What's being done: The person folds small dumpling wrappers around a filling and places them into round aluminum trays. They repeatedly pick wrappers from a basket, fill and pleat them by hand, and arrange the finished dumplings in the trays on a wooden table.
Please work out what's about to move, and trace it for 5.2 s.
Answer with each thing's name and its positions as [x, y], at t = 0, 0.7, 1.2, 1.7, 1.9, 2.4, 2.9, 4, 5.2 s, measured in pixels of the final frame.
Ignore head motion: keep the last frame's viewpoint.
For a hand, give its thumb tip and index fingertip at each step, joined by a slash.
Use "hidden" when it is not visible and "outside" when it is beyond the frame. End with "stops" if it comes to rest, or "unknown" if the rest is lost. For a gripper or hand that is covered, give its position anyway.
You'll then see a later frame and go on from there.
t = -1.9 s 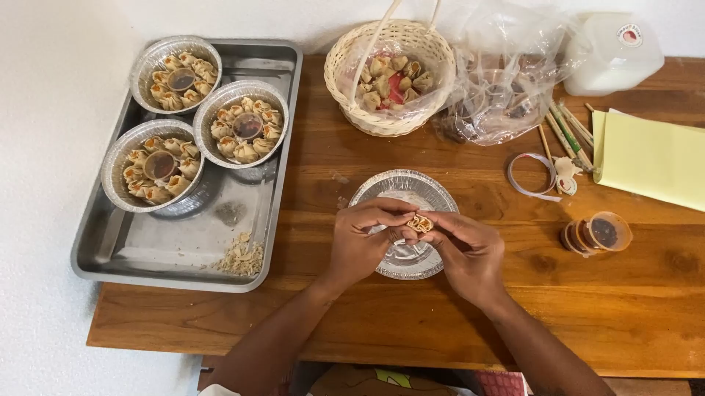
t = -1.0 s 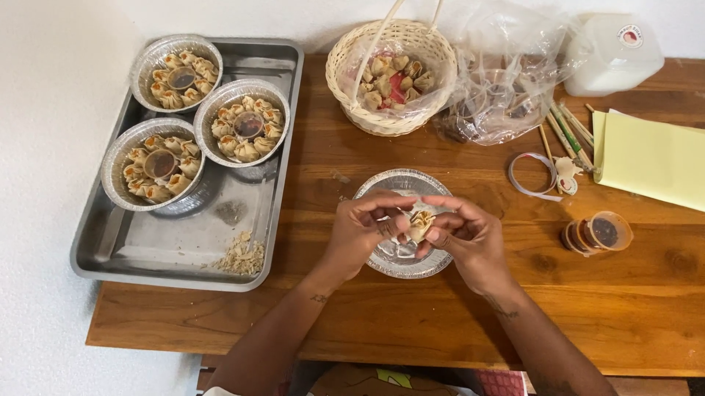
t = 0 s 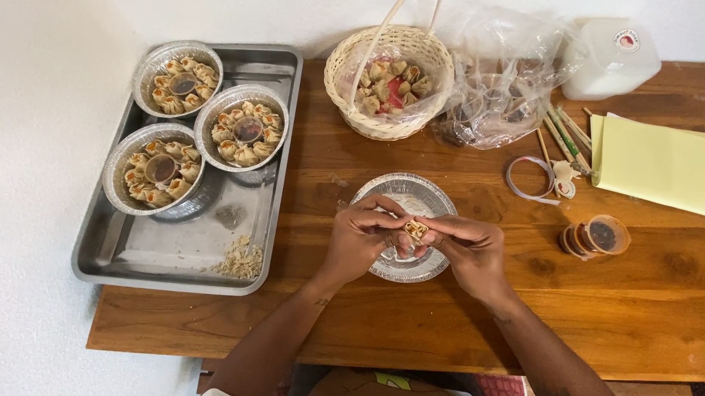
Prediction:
small pleated dumpling: [415, 230] [416, 226] [420, 228] [417, 228] [427, 220] [425, 218] [392, 210] [388, 201] [388, 201]
small pleated dumpling: [381, 90] [381, 90] [381, 90] [381, 90] [381, 90] [381, 90] [381, 90] [381, 90] [417, 83]
left hand: [409, 235]/[407, 219] [412, 234]/[406, 215] [415, 245]/[419, 205] [412, 233]/[418, 210] [415, 241]/[414, 200] [369, 191]/[364, 179] [366, 190]/[363, 174] [372, 189]/[359, 194] [373, 205]/[384, 195]
right hand: [417, 235]/[415, 220] [420, 234]/[423, 225] [420, 236]/[427, 216] [415, 242]/[421, 209] [424, 233]/[429, 204] [417, 226]/[420, 198] [400, 214]/[391, 205] [404, 129]/[403, 124] [416, 108]/[429, 52]

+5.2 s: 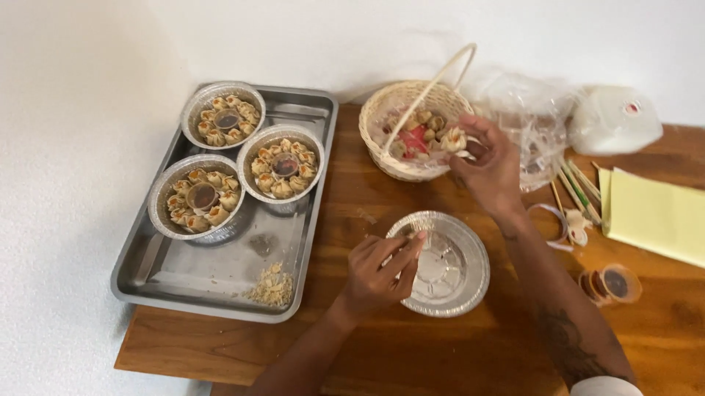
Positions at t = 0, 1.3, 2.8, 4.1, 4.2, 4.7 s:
small pleated dumpling: [453, 140] [451, 266] [445, 263] [448, 256] stops
left hand: [414, 247]/[426, 239] [441, 265]/[446, 251] [442, 271]/[442, 246] [442, 264]/[442, 243] [438, 261]/[440, 242] [437, 256]/[442, 243]
right hand: [450, 160]/[465, 115] [453, 279]/[457, 253] [451, 273]/[456, 238] [445, 266]/[453, 248] [444, 270]/[453, 248] [451, 267]/[455, 244]

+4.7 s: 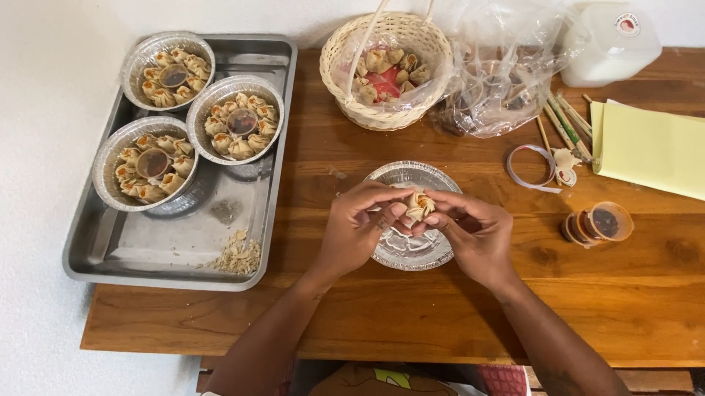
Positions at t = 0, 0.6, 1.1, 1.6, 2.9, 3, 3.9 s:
left hand: [404, 206]/[410, 190] [408, 210]/[406, 195] [412, 219]/[407, 188] [415, 221]/[407, 197] [409, 214]/[409, 193] [409, 215]/[406, 194] [413, 226]/[411, 197]

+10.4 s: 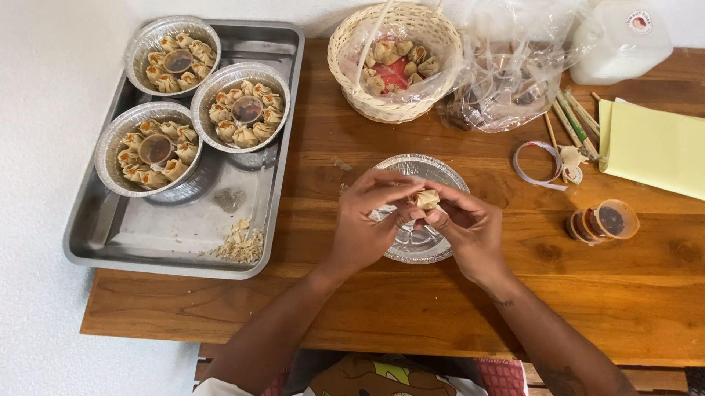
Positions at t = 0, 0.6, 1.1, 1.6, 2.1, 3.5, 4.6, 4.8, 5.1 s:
left hand: [427, 208]/[423, 181] [417, 211]/[414, 190] [408, 198]/[408, 178] [412, 199]/[411, 185] [418, 206]/[415, 189] [415, 208]/[413, 191] [416, 209]/[412, 195] [424, 212]/[420, 188] [418, 211]/[414, 198]
right hand: [421, 211]/[426, 181] [426, 214]/[429, 184] [421, 216]/[435, 173] [416, 215]/[429, 189] [418, 216]/[428, 198] [417, 220]/[427, 201] [419, 223]/[430, 198] [428, 211]/[439, 183] [427, 212]/[433, 191]

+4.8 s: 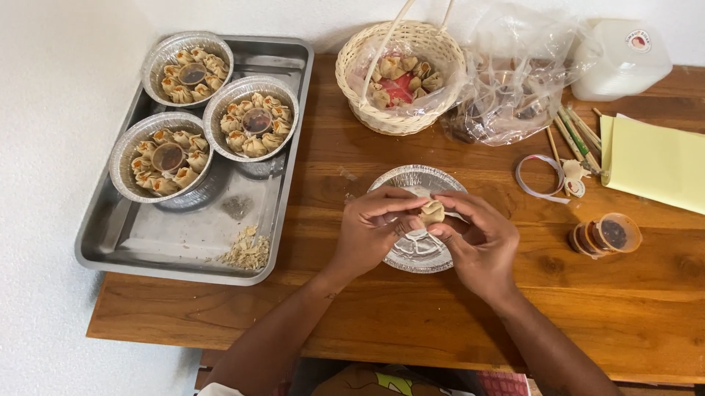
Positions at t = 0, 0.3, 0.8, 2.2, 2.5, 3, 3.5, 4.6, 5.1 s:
small pleated dumpling: [432, 212] [427, 215] [423, 213] [424, 205] [425, 214] [422, 216] [436, 212] [449, 195] [433, 196]
left hand: [428, 221]/[424, 198] [422, 220]/[418, 207] [419, 211]/[418, 200] [418, 208]/[417, 192] [418, 215]/[415, 202] [417, 211]/[414, 200] [429, 223]/[424, 209] [391, 198]/[396, 194] [398, 213]/[407, 201]
right hand: [432, 220]/[443, 193] [431, 221]/[437, 201] [432, 220]/[431, 195] [420, 231]/[436, 188] [424, 232]/[436, 201] [440, 218]/[440, 201] [434, 223]/[437, 197] [441, 203]/[456, 182] [436, 203]/[444, 188]

